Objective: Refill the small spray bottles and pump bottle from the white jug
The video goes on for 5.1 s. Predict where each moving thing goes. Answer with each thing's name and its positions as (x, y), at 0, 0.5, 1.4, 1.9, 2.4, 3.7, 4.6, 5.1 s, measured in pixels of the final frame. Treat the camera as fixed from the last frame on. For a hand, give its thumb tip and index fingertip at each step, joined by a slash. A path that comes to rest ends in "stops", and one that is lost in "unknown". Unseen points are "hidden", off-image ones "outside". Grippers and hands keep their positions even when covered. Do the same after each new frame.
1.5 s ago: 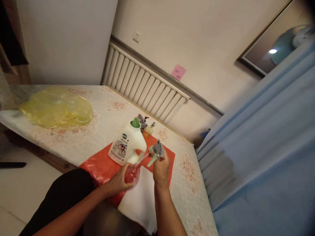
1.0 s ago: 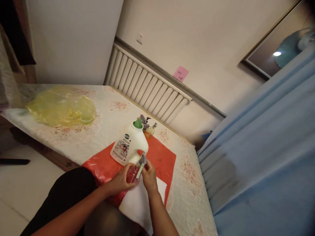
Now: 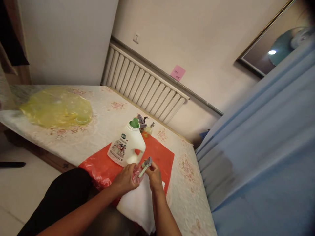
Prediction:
gray and mint trigger sprayer head: (147, 164) (151, 164) (150, 162) (152, 161) (153, 163) stops
right hand: (144, 165)/(144, 162) (146, 167)/(149, 162) (149, 167)/(148, 164) (145, 167)/(149, 164) (146, 168)/(148, 165) (147, 167)/(148, 168) (149, 169)/(148, 165) (148, 169)/(147, 165)

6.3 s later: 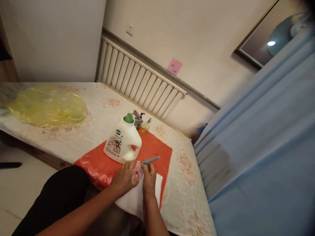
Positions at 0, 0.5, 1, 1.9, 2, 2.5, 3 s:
pink translucent spray bottle: (137, 172) (137, 172) (137, 172) (134, 174) (134, 174) (141, 173) (152, 179)
gray and mint trigger sprayer head: (150, 161) (151, 161) (150, 161) (144, 163) (145, 162) (154, 160) (164, 167)
right hand: (145, 164)/(143, 163) (145, 165)/(143, 163) (144, 165)/(142, 164) (135, 174)/(138, 166) (133, 176)/(137, 167) (141, 180)/(148, 164) (150, 183)/(155, 171)

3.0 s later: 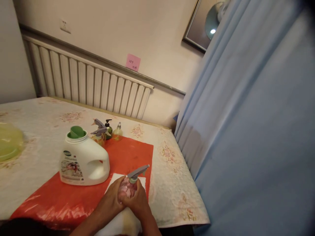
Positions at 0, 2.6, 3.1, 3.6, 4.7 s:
pink translucent spray bottle: (127, 190) (146, 145) stops
gray and mint trigger sprayer head: (137, 172) (152, 135) stops
yellow ribbed spray bottle: (98, 140) (98, 140) (105, 144) (112, 148) (103, 173)
gray and yellow trigger sprayer head: (99, 132) (99, 132) (110, 134) (121, 137) (124, 159)
right hand: (124, 197)/(128, 180) (104, 152)/(109, 141) unknown

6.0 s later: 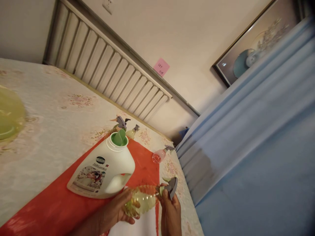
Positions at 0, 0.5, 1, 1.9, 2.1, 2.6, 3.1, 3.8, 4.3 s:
left hand: (132, 190)/(140, 194) (135, 204)/(139, 191) (132, 192)/(139, 196) (135, 204)/(139, 190) (134, 199)/(139, 194) (133, 190)/(140, 196) (134, 198)/(139, 195) (133, 193)/(140, 191) (133, 197)/(139, 199)

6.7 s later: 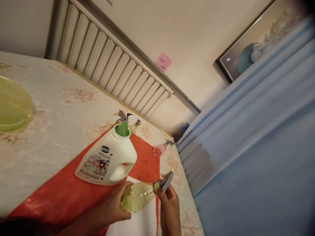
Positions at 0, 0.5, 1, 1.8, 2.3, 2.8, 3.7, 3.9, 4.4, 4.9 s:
yellow ribbed spray bottle: hidden (122, 200) (123, 198) (124, 195) (123, 191) (124, 191) (122, 193) (121, 193) (120, 187) (119, 176)
gray and yellow trigger sprayer head: (166, 182) (144, 188) (141, 188) (184, 174) (155, 173) hidden hidden hidden (140, 177) (140, 177)
white jug with green spout: (108, 158) (108, 158) (108, 158) (108, 158) (108, 158) (108, 158) (106, 157) (104, 149) (149, 135) (165, 186)
right hand: (158, 186)/(158, 180) (136, 195)/(136, 187) (133, 194)/(133, 187) (180, 176)/(180, 172) (152, 170)/(154, 172) unknown

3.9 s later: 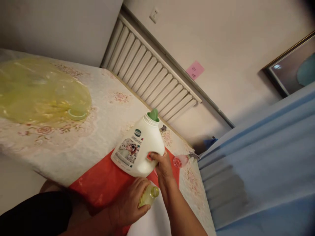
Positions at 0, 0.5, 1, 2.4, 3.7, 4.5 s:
yellow ribbed spray bottle: (149, 195) (148, 189) (147, 177) (144, 182) stops
white jug with green spout: (139, 148) (184, 144) (197, 205) (202, 233) stops
left hand: (144, 204)/(153, 189) (146, 194)/(152, 180) (149, 181)/(151, 169) (151, 179)/(155, 174) stops
right hand: (151, 155)/(154, 152) (199, 154)/(202, 152) (209, 197)/(211, 196) (211, 221)/(197, 202) (211, 215)/(196, 197) (209, 212)/(196, 195)

